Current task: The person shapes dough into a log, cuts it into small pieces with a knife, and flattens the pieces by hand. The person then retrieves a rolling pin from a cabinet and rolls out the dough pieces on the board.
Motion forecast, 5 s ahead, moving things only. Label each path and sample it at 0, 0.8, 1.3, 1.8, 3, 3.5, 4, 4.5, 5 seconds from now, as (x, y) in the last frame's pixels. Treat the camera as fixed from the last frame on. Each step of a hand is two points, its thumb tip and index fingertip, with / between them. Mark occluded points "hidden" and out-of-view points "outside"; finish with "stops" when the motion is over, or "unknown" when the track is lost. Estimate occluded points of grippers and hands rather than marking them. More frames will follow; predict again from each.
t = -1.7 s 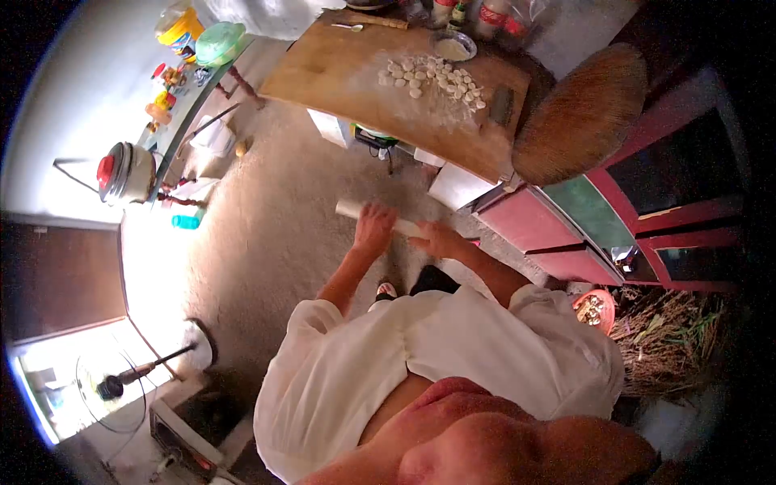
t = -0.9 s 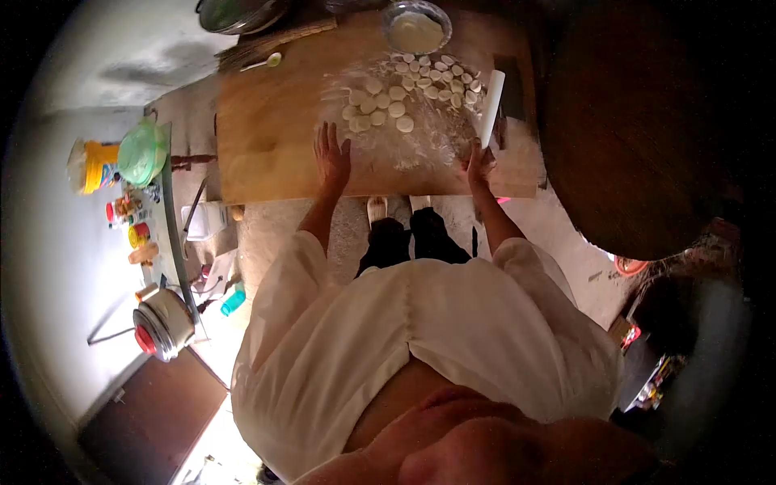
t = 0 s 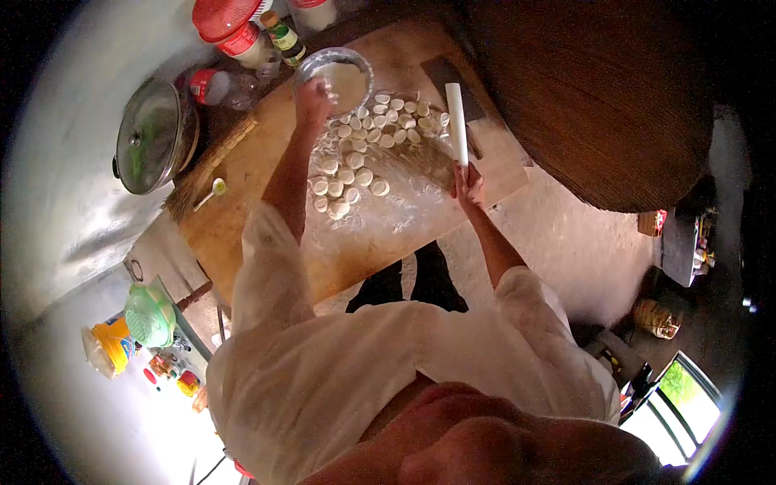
white rolling pin: (458, 129) (346, 148) (354, 199) (367, 198) (426, 185) (427, 179) (375, 221) (367, 227) (368, 235)
round dough piece: (380, 187) (380, 187) (380, 187) (380, 187) (380, 187) (384, 214) (366, 227) stops
left hand: (333, 88)/(336, 88) (367, 149)/(366, 156) (341, 160)/(344, 168) (330, 173)/(338, 169) (371, 189)/(371, 170) (383, 226)/(389, 210) (350, 229)/(337, 206) (355, 237)/(335, 215) (362, 251)/(340, 227)
right hand: (459, 164)/(455, 170) (368, 187)/(372, 205) (369, 204)/(371, 231) (397, 246)/(399, 231) (440, 220)/(433, 235) (434, 223)/(432, 225) (402, 222)/(396, 209) (395, 222)/(390, 203) (393, 220)/(385, 202)

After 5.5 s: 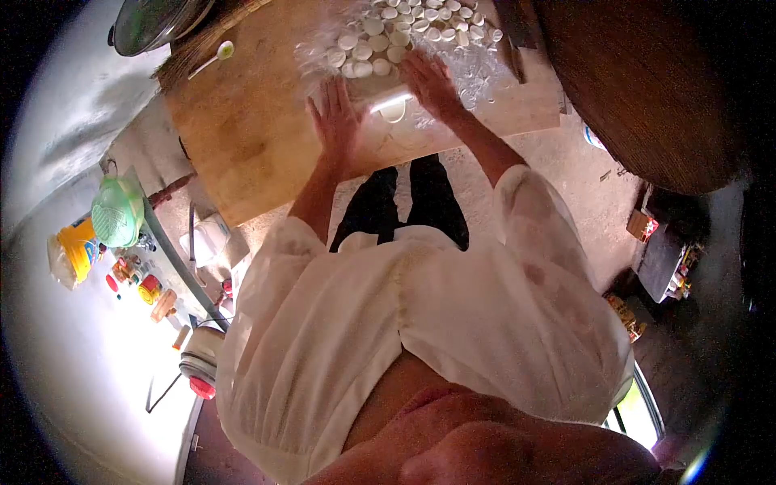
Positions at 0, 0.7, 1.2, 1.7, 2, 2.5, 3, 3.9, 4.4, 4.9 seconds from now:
white rolling pin: (388, 102) (389, 114) (381, 97) (402, 117) (416, 130) (397, 107) (387, 101) (392, 112) (401, 122) (406, 138)
left hand: (372, 112)/(344, 85) (385, 143)/(353, 116) (360, 113)/(327, 98) (385, 153)/(375, 133) (383, 143)/(378, 131) (385, 145)/(360, 120) (370, 118)/(340, 98) (373, 130)/(352, 111) (386, 151)/(367, 126) (376, 158)/(372, 138)
right hand: (412, 86)/(404, 67) (416, 96)/(407, 75) (399, 77)/(385, 56) (439, 106)/(420, 90) (451, 119)/(437, 103) (425, 90)/(411, 74) (412, 86)/(402, 64) (422, 103)/(410, 81) (436, 117)/(426, 98) (443, 130)/(434, 116)

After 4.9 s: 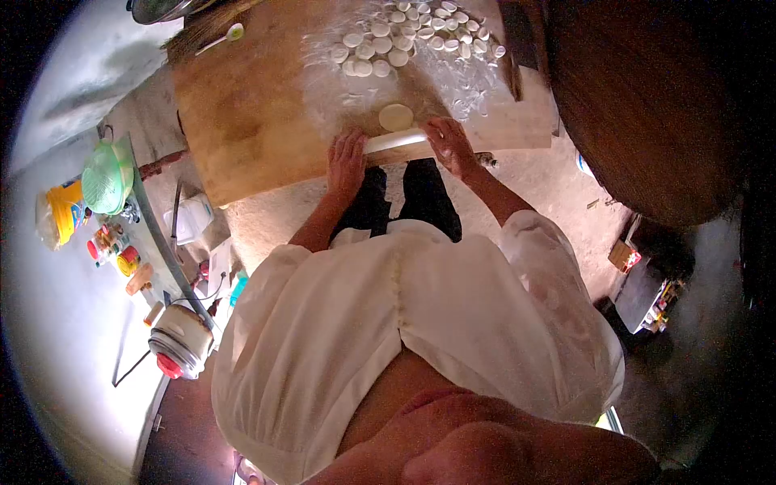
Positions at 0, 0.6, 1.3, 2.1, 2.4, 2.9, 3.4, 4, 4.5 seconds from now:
white rolling pin: (395, 139) (398, 103) (444, 81) (462, 106) (452, 104) (431, 99) (422, 93) (389, 108) (387, 105)
round dough piece: (395, 116) (395, 116) (401, 115) (425, 124) (399, 110) (396, 109) (393, 107) (389, 117) (389, 117)
left hand: (364, 156)/(363, 136) (372, 97)/(366, 71) (393, 104)/(388, 100) (425, 128)/(426, 124) (386, 105)/(384, 104) (393, 132)/(394, 102) (399, 128)/(398, 97) (364, 115)/(352, 85) (363, 113)/(344, 83)
right hand: (432, 136)/(425, 121) (424, 111)/(424, 94) (456, 120)/(466, 110) (464, 148)/(474, 137) (455, 146)/(463, 134) (445, 139)/(453, 125) (436, 131)/(445, 119) (418, 122)/(418, 102) (414, 102)/(414, 79)

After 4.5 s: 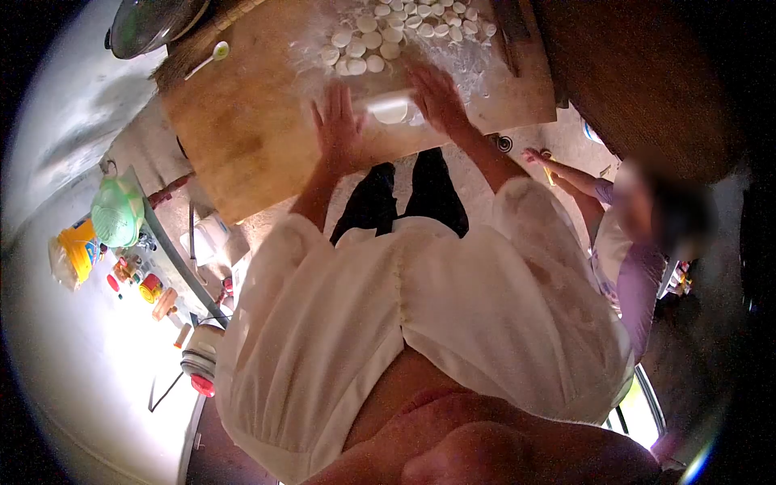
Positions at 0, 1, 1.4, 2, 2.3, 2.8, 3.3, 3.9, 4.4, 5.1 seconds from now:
white rolling pin: (388, 101) (393, 133) (453, 80) (453, 91) (452, 90) (470, 92) (468, 95) (424, 101) (397, 114) (401, 123)
round dough piece: (390, 110) (390, 110) (395, 115) (333, 116) (304, 119) stops
round dough piece: (375, 63) (375, 63) (375, 63) (375, 63) (375, 63) (375, 63) (388, 84) (405, 111) stops
left hand: (365, 112)/(341, 85) (368, 164)/(359, 140) (383, 105)/(377, 101) (324, 98)/(303, 81) (410, 92)/(401, 66) (451, 155)/(451, 122) (402, 112)/(391, 82) (391, 125)/(398, 111) (381, 129)/(363, 96) (388, 149)/(372, 115)
right hand: (415, 94)/(410, 70) (430, 140)/(425, 123) (466, 122)/(475, 107) (463, 131)/(477, 117) (465, 131)/(476, 117) (476, 132)/(487, 119) (474, 137)/(485, 124) (454, 133)/(460, 117) (429, 118)/(428, 94) (433, 116)/(431, 96)

